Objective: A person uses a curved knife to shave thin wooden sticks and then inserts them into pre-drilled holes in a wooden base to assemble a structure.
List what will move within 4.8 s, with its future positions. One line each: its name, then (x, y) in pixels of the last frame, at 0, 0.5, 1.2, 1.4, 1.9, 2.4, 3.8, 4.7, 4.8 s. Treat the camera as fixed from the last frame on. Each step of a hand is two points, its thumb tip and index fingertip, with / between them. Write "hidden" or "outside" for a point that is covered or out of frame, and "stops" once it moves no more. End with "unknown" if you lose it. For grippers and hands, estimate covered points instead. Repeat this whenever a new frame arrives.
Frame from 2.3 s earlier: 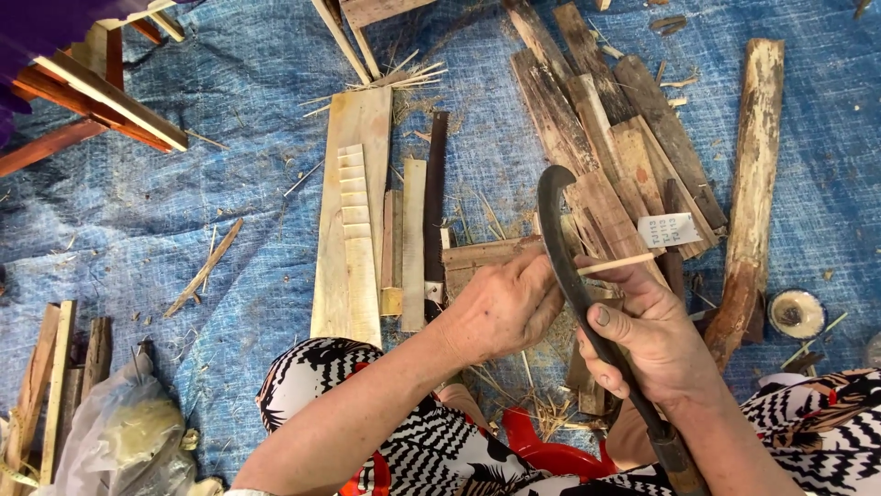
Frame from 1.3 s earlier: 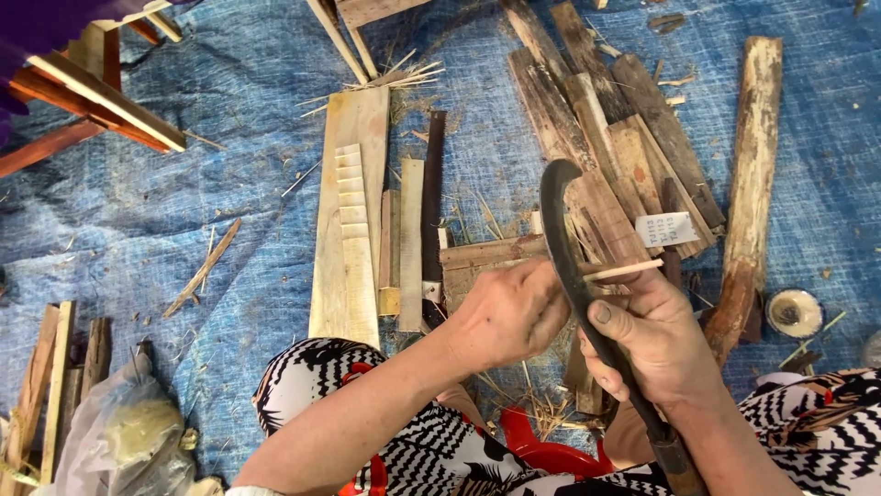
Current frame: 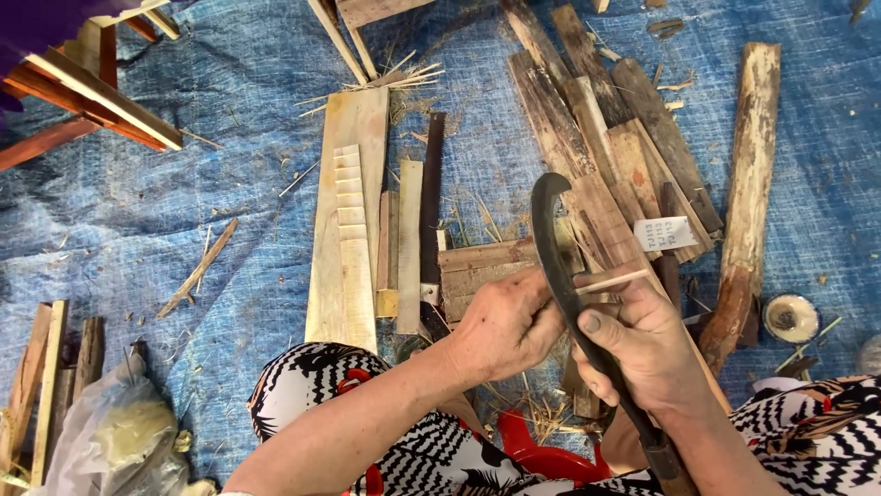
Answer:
left hand: (559, 306)/(566, 306) (562, 310)/(570, 309) (562, 306)/(578, 267) (566, 285)/(576, 270) (552, 304)/(554, 303) (550, 306)/(576, 284) (561, 322)/(547, 336) (552, 300)/(568, 296) (554, 302)/(564, 301)
right hand: (592, 320)/(580, 287) (597, 321)/(588, 297) (593, 313)/(582, 286) (591, 325)/(577, 281) (593, 335)/(579, 290) (591, 335)/(571, 287) (595, 330)/(595, 321) (586, 346)/(567, 280) (587, 346)/(570, 287)

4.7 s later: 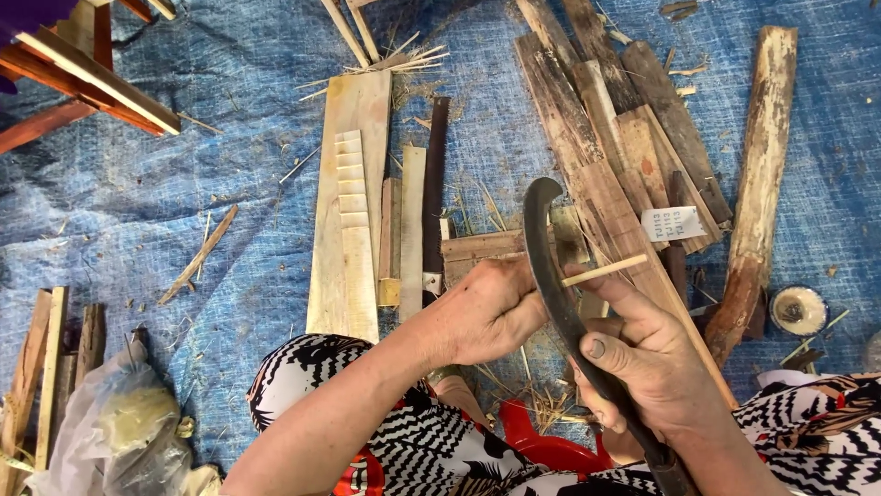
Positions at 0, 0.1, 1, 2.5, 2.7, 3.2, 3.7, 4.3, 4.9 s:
curved knife with long handle: (577, 338) (578, 337) (577, 340) (618, 341) (618, 341) (618, 341) (618, 341) (622, 343) (637, 269)
thin pale wooden stick: (596, 273) (599, 275) (601, 292) (534, 222) (532, 219) (529, 218) (555, 230) (535, 229) (530, 208)
left hand: (557, 297)/(573, 293) (558, 299)/(568, 297) (559, 320)/(579, 311) (513, 236)/(510, 246) (512, 240)/(507, 244) (511, 229)/(507, 234) (480, 322)/(481, 300) (523, 239)/(518, 234) (519, 221)/(531, 195)
right hand: (591, 344)/(571, 276) (591, 344)/(574, 283) (592, 334)/(571, 301) (550, 226)/(543, 221) (548, 226)/(544, 224) (545, 229)/(543, 234) (572, 238)/(557, 238) (561, 267)/(579, 246) (622, 227)/(616, 193)

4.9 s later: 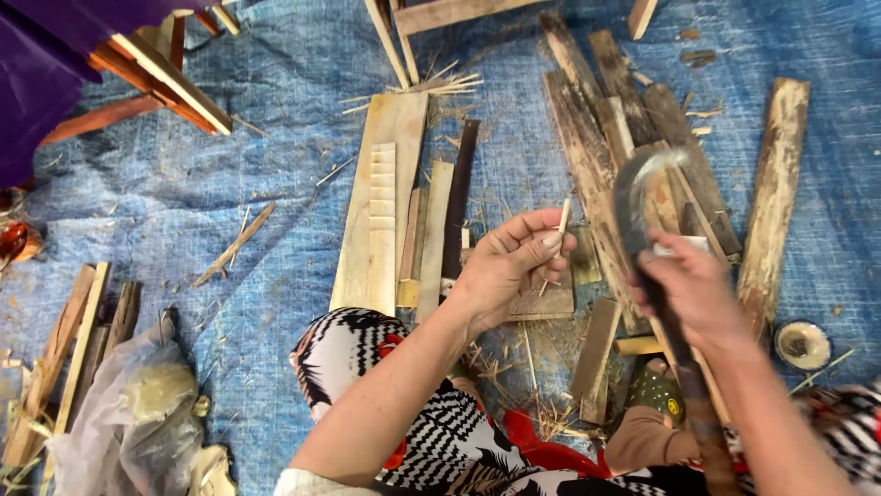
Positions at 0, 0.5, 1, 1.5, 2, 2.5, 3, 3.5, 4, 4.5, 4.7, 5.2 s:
curved knife with long handle: (658, 298) (604, 339) (604, 346) (602, 348) (598, 346) (608, 335) (603, 337) (600, 342) (624, 325) (636, 321) (605, 339) (621, 330)
thin pale wooden stick: (562, 229) (626, 247) (616, 273) (613, 273) (614, 277) (615, 276) (618, 276) (611, 285) (593, 312) (599, 314) (606, 282) (589, 310)
left hand: (551, 240)/(564, 217) (615, 246)/(634, 214) (603, 277)/(616, 245) (601, 279)/(613, 245) (595, 279)/(609, 257) (590, 294)/(607, 276) (586, 289)/(607, 275) (580, 293)/(602, 283) (580, 311)/(597, 298) (577, 321)/(601, 306) (575, 293)/(595, 282) (575, 305)/(595, 298)
right hand: (645, 256)/(641, 225) (620, 360)/(655, 224) (619, 368)/(636, 241) (614, 367)/(635, 239) (617, 369)/(633, 239) (623, 362)/(635, 242) (616, 360)/(643, 235) (621, 366)/(636, 248) (631, 343)/(635, 263) (650, 341)/(643, 274) (616, 360)/(630, 247) (628, 347)/(635, 262)

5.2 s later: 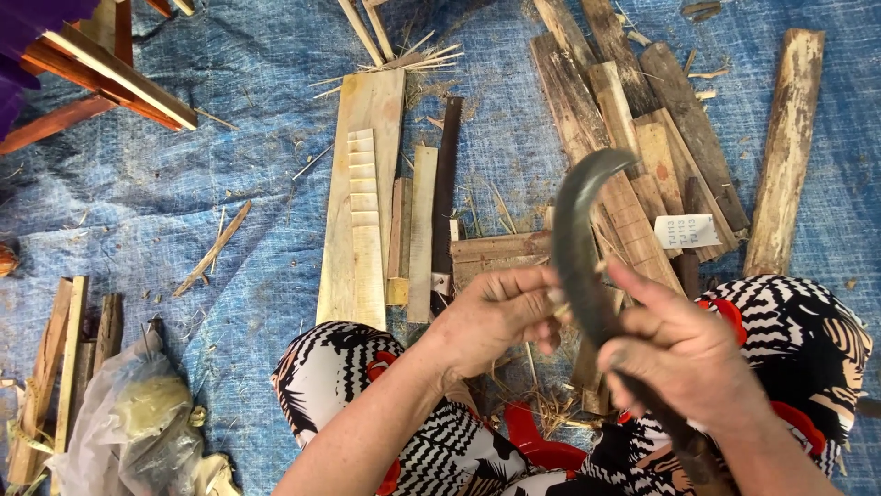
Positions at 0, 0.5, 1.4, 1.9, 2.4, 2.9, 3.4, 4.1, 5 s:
curved knife with long handle: (602, 327) (618, 316) (571, 358) (586, 339) (602, 326) (610, 321) (593, 333) (607, 322) (596, 333)
thin pale wooden stick: (567, 306) (571, 305) (579, 277) (594, 277) (573, 308) (573, 310) (594, 282) (575, 306) (593, 268)
left hand: (552, 301)/(574, 292) (553, 307)/(581, 289) (553, 293)/(577, 268) (555, 310)/(570, 306) (551, 321)/(572, 307) (550, 327)/(573, 306) (547, 321)/(566, 308) (554, 318)/(575, 302) (554, 304)/(566, 304)
right hand: (608, 347)/(613, 255) (626, 331)/(625, 268) (584, 387)/(608, 249) (602, 370)/(613, 244) (609, 343)/(612, 258) (618, 339)/(612, 267) (615, 360)/(607, 267) (615, 344)/(612, 258) (604, 352)/(615, 237)

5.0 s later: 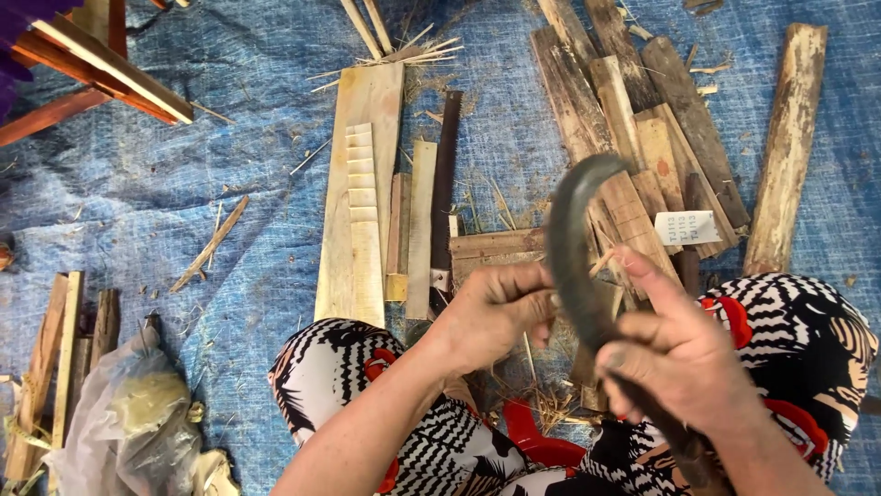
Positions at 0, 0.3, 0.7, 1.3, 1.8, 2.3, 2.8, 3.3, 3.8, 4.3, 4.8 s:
curved knife with long handle: (599, 333) (582, 343) (593, 338) (604, 330) (612, 321) (586, 340) (635, 308) (616, 323) (623, 320) (621, 325) (616, 330)
thin pale wooden stick: (596, 267) (592, 276) (596, 283) (602, 273) (572, 307) (589, 279) (586, 299) (573, 310) (555, 253) (583, 269) (567, 259)
left hand: (556, 304)/(569, 304) (554, 300)/(579, 281) (557, 315)/(572, 312) (560, 307)/(579, 304) (550, 314)/(577, 299) (550, 307)/(564, 316) (558, 314)/(590, 294) (548, 318)/(581, 299) (560, 283)/(569, 264) (591, 294)/(592, 278) (581, 296)/(577, 276)
right hand: (606, 353)/(618, 237) (600, 371)/(620, 239) (611, 362)/(613, 257) (613, 348)/(621, 246) (620, 340)/(619, 263) (605, 365)/(608, 254) (648, 322)/(641, 258) (625, 340)/(625, 270) (644, 327)/(614, 279) (641, 327)/(598, 266) (634, 326)/(601, 272)

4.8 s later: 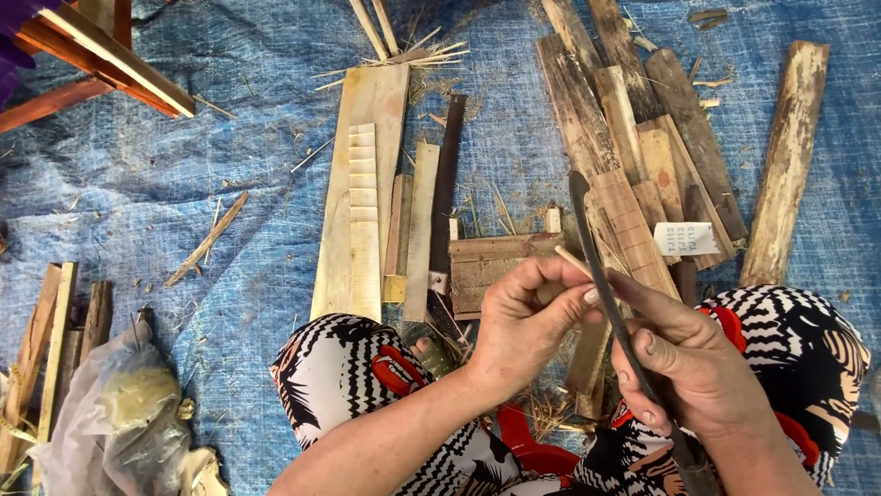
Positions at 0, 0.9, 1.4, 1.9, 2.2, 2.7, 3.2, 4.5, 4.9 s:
curved knife with long handle: (622, 335) (609, 330) (597, 340) (609, 330) (621, 322) (631, 317) (622, 319) (608, 337) (591, 348)
thin pale wooden stick: (575, 263) (577, 309) (607, 285) (614, 288) (587, 303) (596, 302) (588, 307) (611, 287) (597, 286)
left hand: (588, 300)/(585, 280) (575, 320)/(584, 299) (574, 322)/(578, 318) (564, 325)/(578, 318) (578, 319)/(588, 308) (574, 324)/(586, 312) (570, 325)/(584, 308) (565, 324)/(585, 309) (564, 314)/(581, 316)
right hand: (641, 332)/(608, 277) (620, 347)/(626, 250) (611, 357)/(624, 253) (620, 348)/(619, 267) (629, 337)/(625, 255) (640, 332)/(631, 261) (631, 342)/(625, 267) (623, 363)/(622, 274) (607, 369)/(619, 262)

